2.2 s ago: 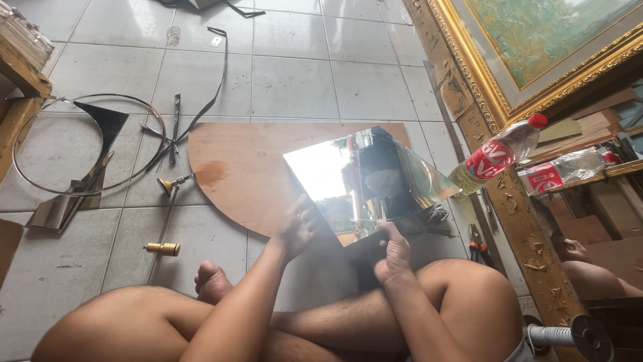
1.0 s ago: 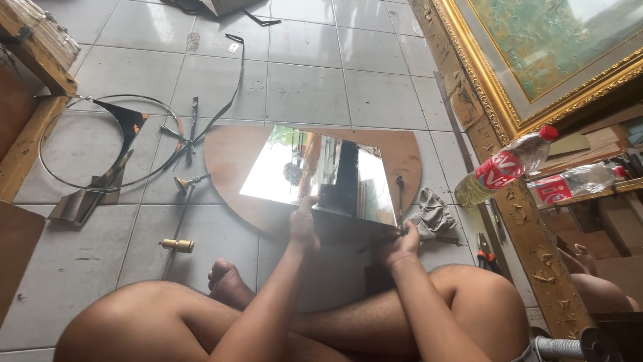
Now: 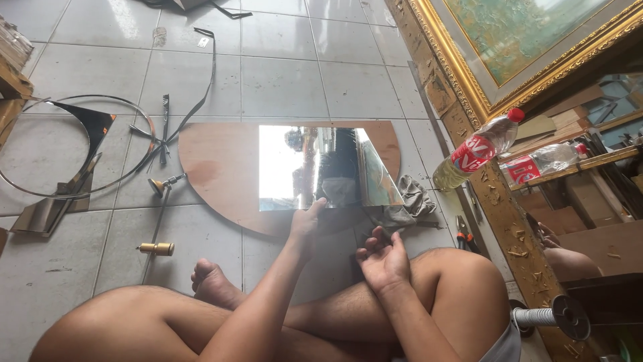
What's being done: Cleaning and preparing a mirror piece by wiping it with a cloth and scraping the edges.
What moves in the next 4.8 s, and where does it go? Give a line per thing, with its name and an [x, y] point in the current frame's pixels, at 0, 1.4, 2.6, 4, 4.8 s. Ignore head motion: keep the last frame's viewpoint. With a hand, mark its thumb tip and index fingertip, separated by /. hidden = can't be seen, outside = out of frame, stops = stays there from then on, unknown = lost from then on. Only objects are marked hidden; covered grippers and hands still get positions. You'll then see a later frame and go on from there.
pen-style brass glass cutter: hidden [363, 235] hidden [368, 219] [386, 216]
left hand: [326, 197]/[306, 210] [304, 182]/[310, 193] [298, 179]/[301, 189] [351, 223]/[347, 230] [301, 190]/[295, 183]
right hand: [396, 233]/[383, 233] [372, 229]/[356, 227] [396, 231]/[384, 225] [372, 195]/[371, 201] [368, 206]/[380, 207]

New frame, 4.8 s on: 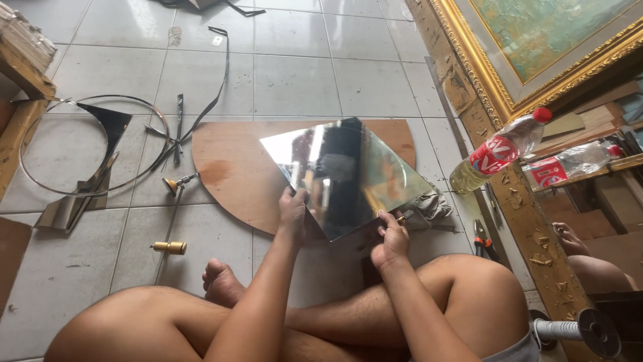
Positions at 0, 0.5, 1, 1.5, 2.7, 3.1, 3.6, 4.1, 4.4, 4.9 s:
square mirror piece: [344, 175] [311, 174] [318, 176] [323, 176] [323, 176] [324, 175] [326, 173] [332, 171] [336, 170] [337, 169]
pen-style brass glass cutter: [398, 220] hidden hidden hidden hidden hidden hidden hidden hidden [386, 233]
left hand: [311, 192]/[306, 184] [308, 197]/[290, 204] [317, 199]/[301, 204] [323, 202]/[307, 207] [323, 203]/[307, 207] [324, 203]/[308, 206] [328, 202]/[311, 206] [327, 195]/[309, 208] [333, 198]/[314, 209] [335, 194]/[320, 207]
right hand: [379, 209]/[392, 210] [383, 199]/[378, 195] [405, 225]/[397, 231] [412, 236]/[399, 234] [411, 234]/[401, 238] [410, 232]/[401, 238] [411, 234]/[400, 239] [410, 233]/[397, 233] [406, 234]/[395, 232] [398, 233]/[383, 230]

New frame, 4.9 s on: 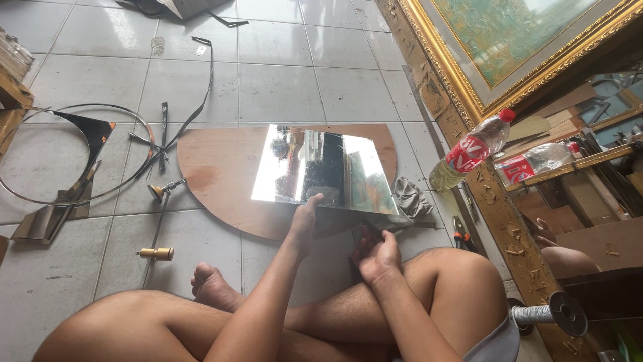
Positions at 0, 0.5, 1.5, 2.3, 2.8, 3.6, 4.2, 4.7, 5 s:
square mirror piece: [323, 169] [324, 170] [325, 170] [325, 171] [325, 170] [325, 174] [334, 174] [333, 176] [299, 165]
pen-style brass glass cutter: [372, 230] [379, 231] [365, 234] [360, 228] [365, 231] [361, 232] [355, 241] [364, 234] [354, 227]
left hand: [322, 193]/[308, 206] [322, 193]/[309, 207] [318, 187]/[316, 192] [318, 189]/[316, 191] [318, 189]/[317, 192] [338, 212]/[321, 221] [339, 230]/[322, 230] [293, 198]/[285, 185] [290, 190]/[263, 184]
right hand: [383, 230]/[370, 228] [392, 230]/[379, 230] [374, 226]/[360, 226] [378, 228]/[368, 231] [374, 226]/[364, 229] [370, 226]/[362, 232] [362, 219]/[368, 223] [371, 214]/[377, 213] [353, 211]/[354, 200]

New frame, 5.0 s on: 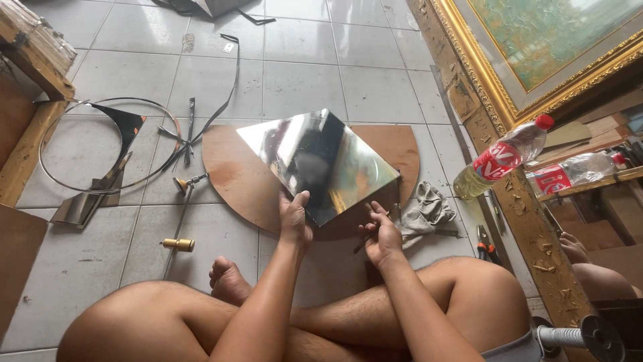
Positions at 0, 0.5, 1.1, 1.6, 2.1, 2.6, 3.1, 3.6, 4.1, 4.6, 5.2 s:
square mirror piece: [320, 164] [313, 164] [313, 164] [313, 164] [313, 164] [304, 161] [300, 170] [314, 173] stops
pen-style brass glass cutter: [373, 229] [374, 222] [375, 222] [379, 216] [382, 215] [384, 212] [405, 215] [384, 218] [369, 223] [359, 223] [355, 218]
left hand: [310, 189]/[284, 182] [317, 188]/[295, 179] [316, 188]/[286, 180] [314, 194]/[291, 181] [314, 194]/[290, 179] [315, 187]/[290, 175] [326, 219]/[314, 213] [321, 226]/[320, 218] [343, 250]/[337, 227] [325, 222]/[329, 207] [325, 213]/[323, 211]
right hand: [373, 213]/[374, 202] [385, 218]/[376, 218] [386, 225]/[375, 222] [393, 226]/[382, 220] [393, 223]/[382, 217] [404, 228]/[395, 222] [413, 225]/[415, 221] [404, 208]/[398, 211] [368, 221]/[367, 218] [362, 230]/[360, 222] [358, 225]/[353, 216]

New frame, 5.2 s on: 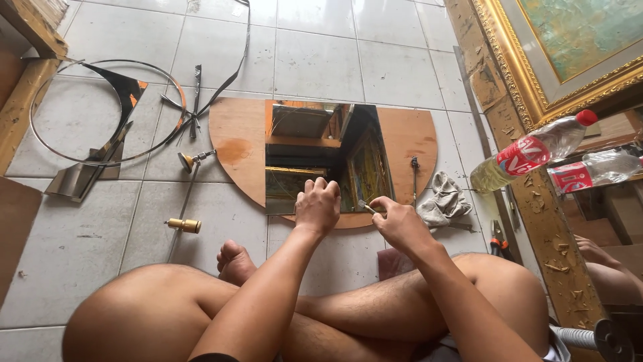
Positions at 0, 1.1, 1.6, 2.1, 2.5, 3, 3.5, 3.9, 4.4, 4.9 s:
square mirror piece: [328, 156] [328, 156] [328, 156] [328, 156] [326, 154] [327, 150] [321, 148] [327, 146] [316, 145] [312, 146]
pen-style brass glass cutter: [372, 209] [369, 207] [368, 205] [391, 197] [394, 170] [377, 191] [393, 133] [383, 174] [385, 126] [389, 130]
left hand: [337, 200]/[335, 198] [340, 212]/[343, 200] [339, 213]/[343, 201] [340, 213]/[341, 201] [283, 156]/[266, 154] [291, 114]/[269, 108] [292, 149]/[268, 151] [288, 120]/[266, 114] [301, 171]/[280, 169] [276, 147]/[254, 143]
right hand: [376, 217]/[369, 206] [378, 208]/[373, 210] [373, 210]/[370, 211] [393, 218]/[392, 212] [390, 180]/[388, 181] [371, 202]/[367, 209] [390, 140]/[394, 141] [376, 185]/[376, 193] [381, 133]/[386, 137] [383, 138]/[387, 145]

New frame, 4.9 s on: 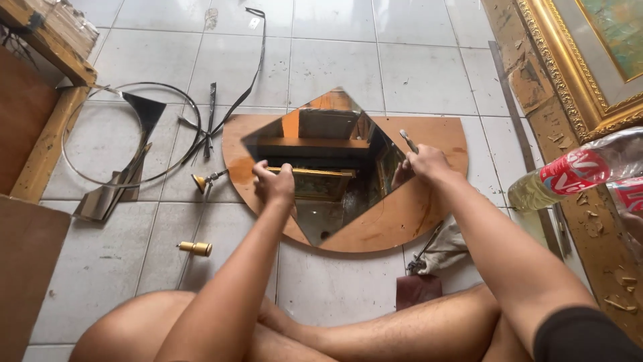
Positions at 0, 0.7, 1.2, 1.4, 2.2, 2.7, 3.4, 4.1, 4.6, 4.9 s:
pen-style brass glass cutter: [411, 144] [347, 232] [337, 229] [335, 227] [336, 225] [369, 206] [367, 199] [353, 213] [355, 220] [364, 213]
left hand: [288, 169]/[266, 165] [293, 227]/[261, 206] [295, 231]/[260, 206] [296, 231]/[260, 205] [296, 229]/[261, 202] [296, 222]/[270, 195] [323, 213]/[310, 219] [319, 204]/[300, 177] [334, 221]/[300, 185] [317, 211]/[290, 180]
right hand: [405, 153]/[410, 158] [351, 243]/[349, 233] [345, 234]/[343, 230] [342, 233]/[341, 229] [339, 231]/[340, 230] [376, 212]/[370, 202] [373, 207]/[366, 196] [361, 223]/[354, 210] [365, 231]/[358, 218] [371, 226]/[365, 213]

